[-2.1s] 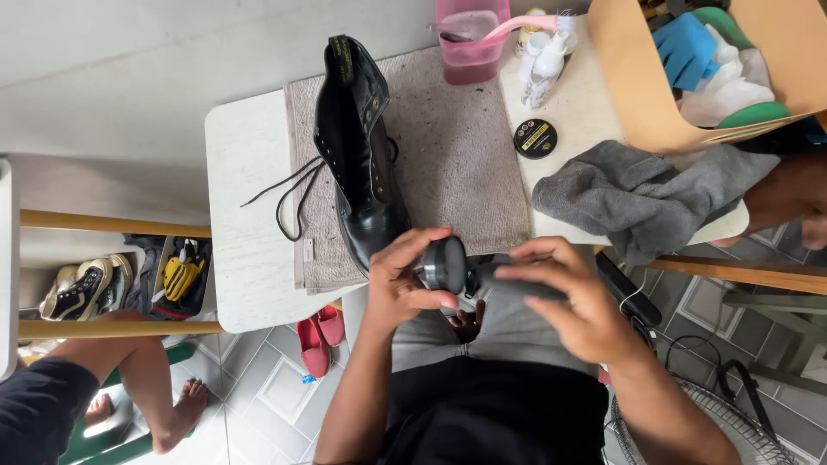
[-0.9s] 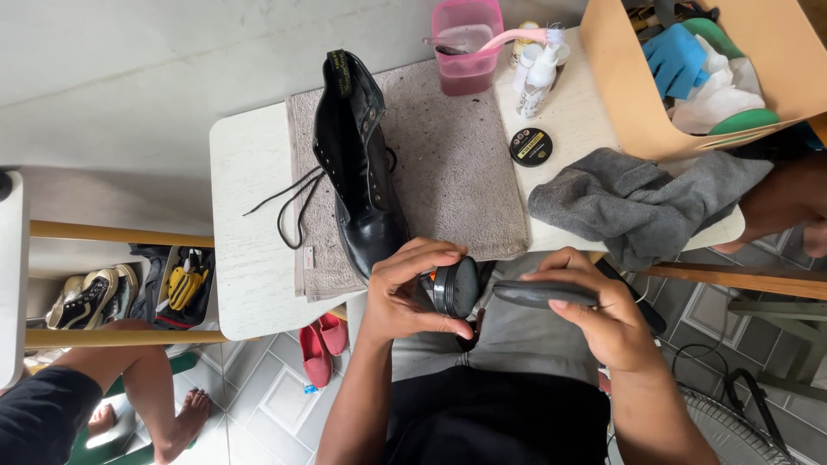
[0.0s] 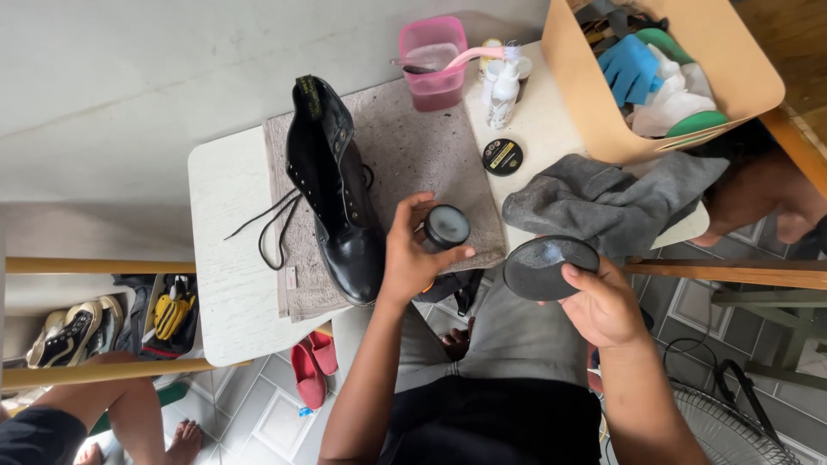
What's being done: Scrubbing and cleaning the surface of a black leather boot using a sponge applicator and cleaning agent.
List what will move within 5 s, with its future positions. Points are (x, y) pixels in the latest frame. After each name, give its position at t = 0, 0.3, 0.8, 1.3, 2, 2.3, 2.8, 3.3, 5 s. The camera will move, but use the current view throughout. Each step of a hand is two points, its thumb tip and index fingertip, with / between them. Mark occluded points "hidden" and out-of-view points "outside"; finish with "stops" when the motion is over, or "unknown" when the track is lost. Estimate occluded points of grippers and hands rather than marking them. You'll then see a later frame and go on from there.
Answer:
black leather boot: (336, 194) (336, 194) (336, 194) (319, 192) (362, 211) (349, 213) (332, 165) (312, 216) (359, 305)
round black sponge applicator: (549, 267) (589, 271) (580, 263) (523, 285) (523, 265) (480, 257) (459, 207) (445, 223) (445, 223)
small black polish jar: (445, 229) (500, 162) (501, 154) stops
gray cloth: (610, 204) (610, 204) (610, 204) (610, 204) (610, 204) (610, 204) (610, 204) (612, 211) (509, 336)
left hand: (471, 253)/(428, 199) (523, 186)/(488, 123) (379, 194)/(349, 184) (343, 180)/(330, 179) (359, 183)/(369, 181) (362, 188)/(363, 179) (332, 168)/(334, 163) (311, 225)/(306, 209) (339, 298)/(357, 294)
right hand: (568, 269)/(550, 255) (606, 273)/(594, 252) (601, 266)/(589, 242) (534, 287)/(524, 261) (544, 268)/(542, 242) (491, 259)/(494, 229) (482, 203)/(489, 170) (629, 240)/(641, 216) (503, 285)/(507, 304)

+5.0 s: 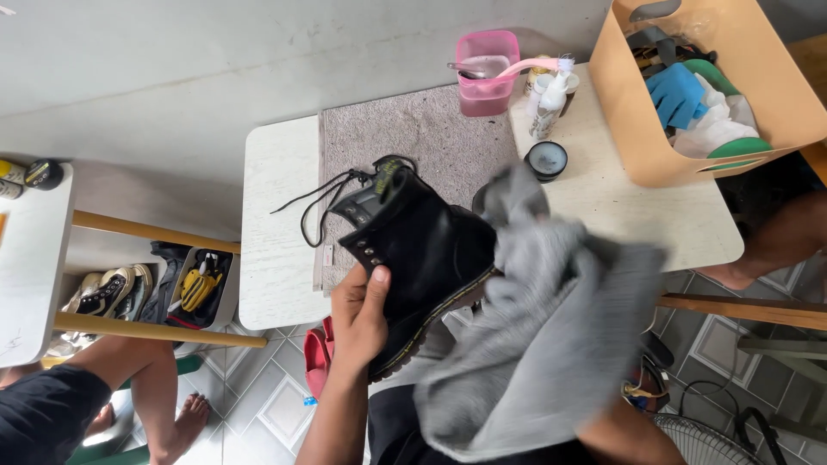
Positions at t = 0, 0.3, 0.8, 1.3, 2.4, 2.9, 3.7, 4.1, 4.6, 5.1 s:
black leather boot: (420, 258) (396, 218) (404, 205) (396, 213) (371, 150) (370, 141) (411, 151) (398, 100) (410, 98) (412, 109)
round black sponge applicator: (485, 201) (485, 201) (485, 201) (485, 201) (484, 178) outside outside outside outside outside
gray cloth: (543, 323) (436, 287) (446, 277) (740, 230) (681, 213) stops
left hand: (383, 271)/(399, 272) (382, 256)/(374, 286) (402, 276)/(417, 261) (349, 215)/(352, 193) (359, 123)/(352, 122) (351, 97)/(356, 105) (385, 85)/(402, 115) (367, 50)/(389, 64) (381, 78)/(397, 59) (370, 100)/(385, 61)
right hand: (540, 276)/(542, 296) (476, 329)/(470, 323) (513, 277)/(529, 258) (775, 269)/(772, 234) (511, 211)/(525, 173) (481, 54)/(457, 42) outside outside (456, 4)/outside (431, 17)/outside

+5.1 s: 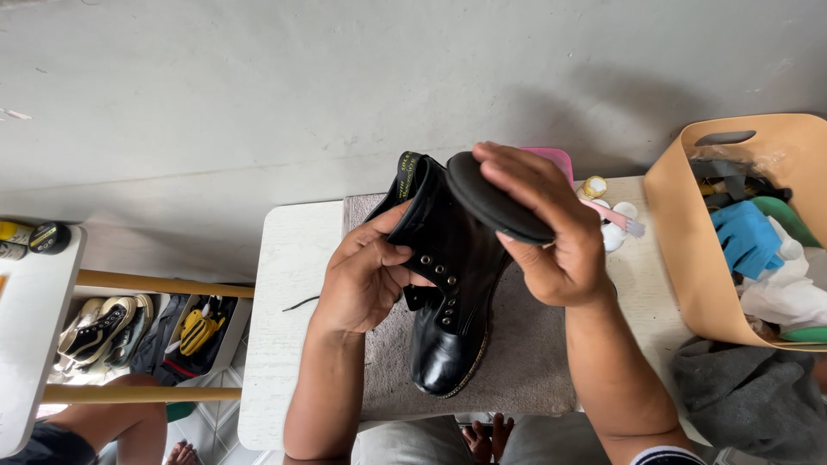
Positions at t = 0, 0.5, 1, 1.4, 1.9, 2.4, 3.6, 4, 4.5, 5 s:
black leather boot: (452, 265) (463, 241) (463, 242) (449, 234) (450, 226) (449, 213) (430, 220) (413, 209) (402, 207) (419, 211)
round black sponge applicator: (498, 199) (568, 188) (516, 170) (493, 210) (485, 222) (471, 249) (601, 165) (603, 163) (585, 168) (563, 175)
left hand: (405, 253)/(425, 204) (412, 222)/(435, 172) (423, 223)/(455, 172) (403, 211)/(428, 159) (403, 210)/(429, 157) (402, 211)/(431, 155) (385, 177)/(397, 155) (356, 186)/(367, 169) (353, 196)/(362, 181) (389, 181)/(400, 171)
right hand: (497, 223)/(488, 167) (565, 213)/(553, 153) (518, 204)/(511, 152) (503, 230)/(486, 178) (501, 233)/(476, 195) (512, 254)/(455, 231) (603, 202)/(608, 148) (606, 195)/(610, 142) (593, 195)/(591, 143) (586, 201)/(585, 147)

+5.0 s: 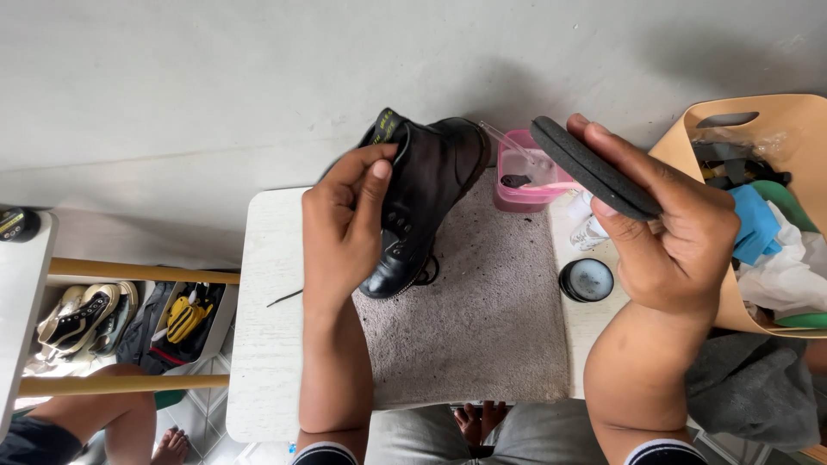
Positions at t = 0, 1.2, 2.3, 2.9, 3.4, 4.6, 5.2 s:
black leather boot: (416, 200) (468, 293) (443, 322) (456, 316) (450, 303) (445, 291) (448, 291)
round black sponge applicator: (594, 168) (729, 172) (651, 332) (560, 359) (485, 385) (495, 352) (489, 409)
left hand: (383, 167)/(395, 156) (485, 237)/(483, 246) (404, 368)/(486, 332) (458, 388)/(398, 295) (401, 317)/(417, 262) (480, 417)/(488, 395) (481, 416)/(487, 394)
right hand: (600, 191)/(600, 132) (734, 212)/(754, 126) (659, 358)/(652, 300) (562, 367)/(556, 339) (503, 397)/(466, 383) (511, 368)/(478, 357) (514, 404)/(477, 386)

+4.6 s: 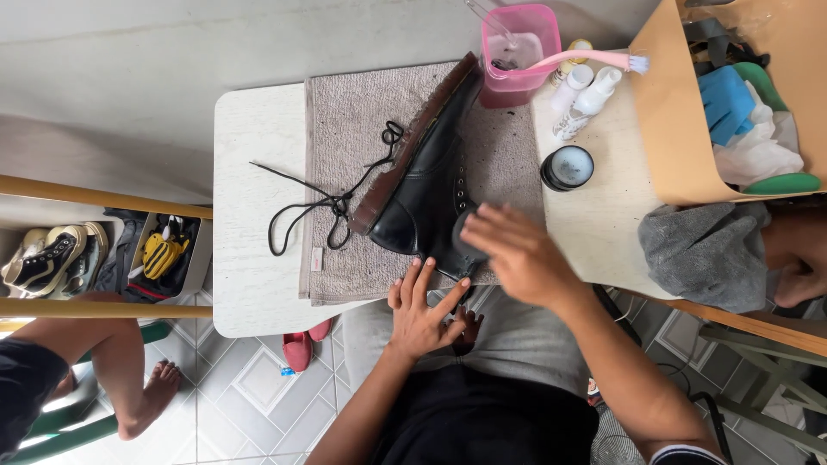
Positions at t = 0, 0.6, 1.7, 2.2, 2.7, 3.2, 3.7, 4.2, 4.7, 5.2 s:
round black sponge applicator: (476, 236) (470, 286) (461, 292) (488, 275) (498, 241) (476, 256) (473, 259) (466, 262) (467, 261) (448, 247)
left hand: (462, 307)/(469, 282) (462, 307)/(468, 283) (461, 311)/(463, 291) (463, 314)/(470, 287) (464, 313)/(473, 285) (461, 313)/(451, 299) (462, 315)/(453, 281) (459, 311)/(460, 279) (462, 310)/(462, 283) (415, 287)/(397, 263)
right hand: (491, 251)/(460, 241) (494, 281)/(459, 264) (477, 297)/(448, 279) (512, 275)/(483, 258) (511, 264)/(479, 246) (491, 271)/(464, 251) (487, 274)/(460, 254) (474, 276)/(450, 262) (479, 280)/(454, 265) (459, 261)/(432, 239)

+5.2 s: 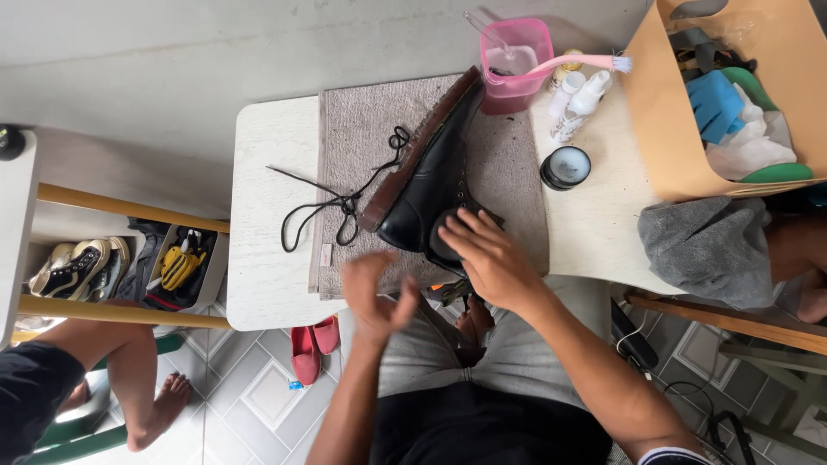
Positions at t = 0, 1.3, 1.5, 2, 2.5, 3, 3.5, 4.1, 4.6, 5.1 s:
round black sponge applicator: (452, 239) (479, 204) (446, 233) (573, 165) (599, 158) (448, 194) (467, 177) (452, 186) (478, 178) (486, 173)
left hand: (420, 276)/(403, 252) (404, 220)/(372, 176) (404, 221)/(372, 177) (406, 224)/(373, 177) (405, 225)/(372, 178) (400, 223)/(371, 177) stops
right hand: (463, 253)/(436, 231) (491, 218)/(468, 191) (459, 241)/(432, 217) (580, 184)/(572, 153) (606, 169)/(602, 140) (462, 215)/(447, 186) (470, 203)/(462, 169) (457, 215)/(448, 179) (481, 199)/(468, 167) (492, 193)/(474, 163)

